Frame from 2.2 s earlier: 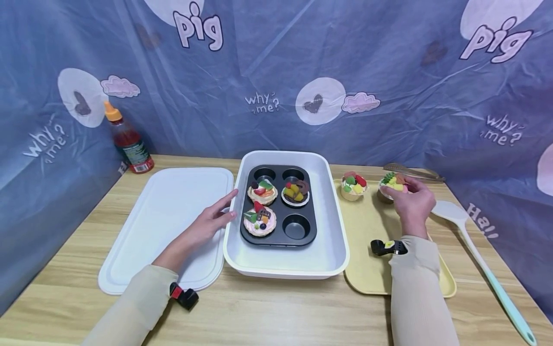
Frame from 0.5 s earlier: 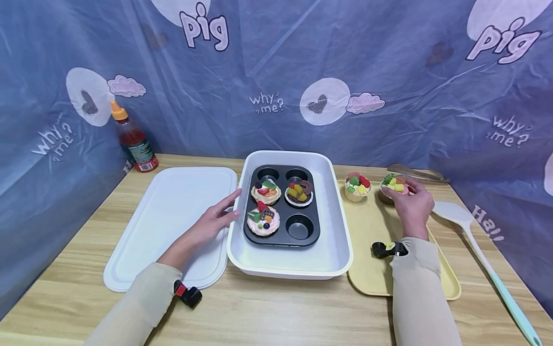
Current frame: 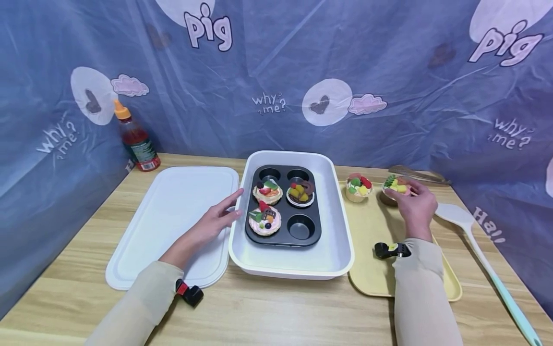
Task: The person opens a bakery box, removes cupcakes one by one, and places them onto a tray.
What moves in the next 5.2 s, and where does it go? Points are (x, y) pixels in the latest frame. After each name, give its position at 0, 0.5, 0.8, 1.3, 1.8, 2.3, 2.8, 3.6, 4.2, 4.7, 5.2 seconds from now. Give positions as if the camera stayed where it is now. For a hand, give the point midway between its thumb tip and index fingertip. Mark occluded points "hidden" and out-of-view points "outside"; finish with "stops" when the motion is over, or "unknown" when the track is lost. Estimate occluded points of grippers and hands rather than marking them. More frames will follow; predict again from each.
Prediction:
right hand: (404, 184) (415, 178) (412, 164) (356, 153) (295, 165) (269, 170) (265, 178) (268, 183) stops

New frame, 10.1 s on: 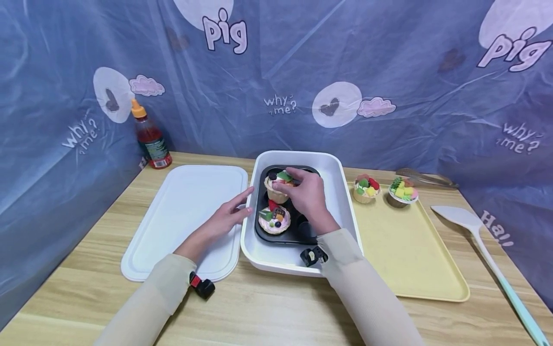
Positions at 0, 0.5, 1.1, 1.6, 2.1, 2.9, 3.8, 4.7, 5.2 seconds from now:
beige cupcake with berries and green leaf: (278, 185) (286, 185) (296, 183) (314, 180) (347, 175) (369, 180) (372, 198) (370, 210) (370, 210)
right hand: (285, 177) (294, 174) (304, 171) (325, 167) (359, 162) (384, 168) (385, 189) (382, 202) (381, 203)

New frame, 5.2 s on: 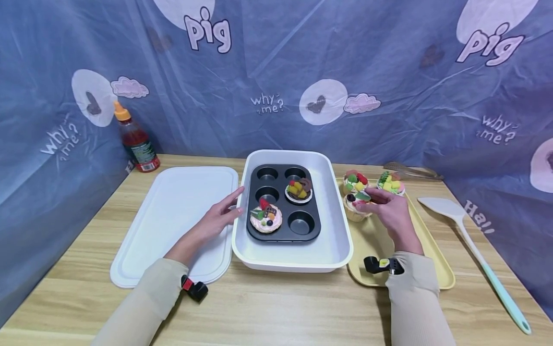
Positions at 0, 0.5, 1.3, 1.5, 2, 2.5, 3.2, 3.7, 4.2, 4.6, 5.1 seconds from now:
right hand: (369, 198) (376, 191) (369, 166) (365, 162) (337, 162) (317, 169) (305, 180) (302, 184) stops

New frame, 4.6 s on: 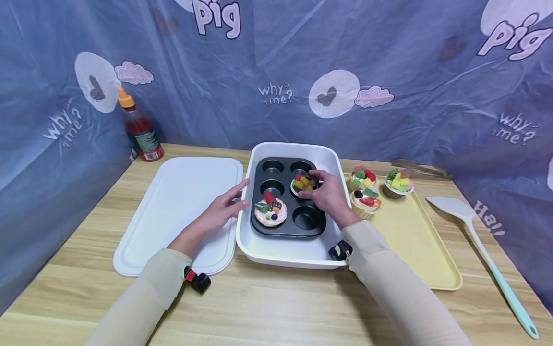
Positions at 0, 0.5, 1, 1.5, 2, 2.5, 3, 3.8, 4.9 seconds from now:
right hand: (311, 182) (312, 182) (312, 181) (313, 181) (314, 180) (316, 180) (318, 179) (322, 178) (325, 177)

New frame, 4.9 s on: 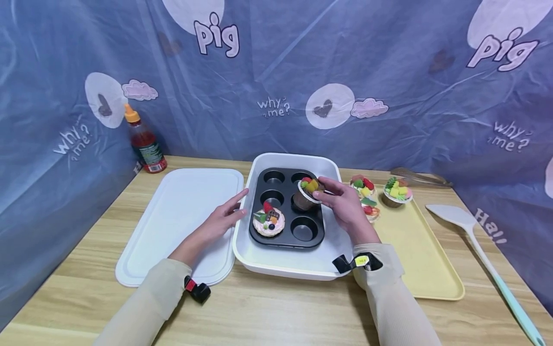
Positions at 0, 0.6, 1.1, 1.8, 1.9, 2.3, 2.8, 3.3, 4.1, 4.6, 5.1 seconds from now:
chocolate cupcake with yellow fruit: (308, 193) (310, 193) (347, 183) (399, 189) (403, 193) (404, 203) (403, 211) (404, 215) (404, 216) (407, 217) (408, 218)
right hand: (322, 185) (326, 184) (363, 175) (415, 184) (418, 188) (417, 199) (412, 206) (416, 211) (419, 211) (420, 209) unknown

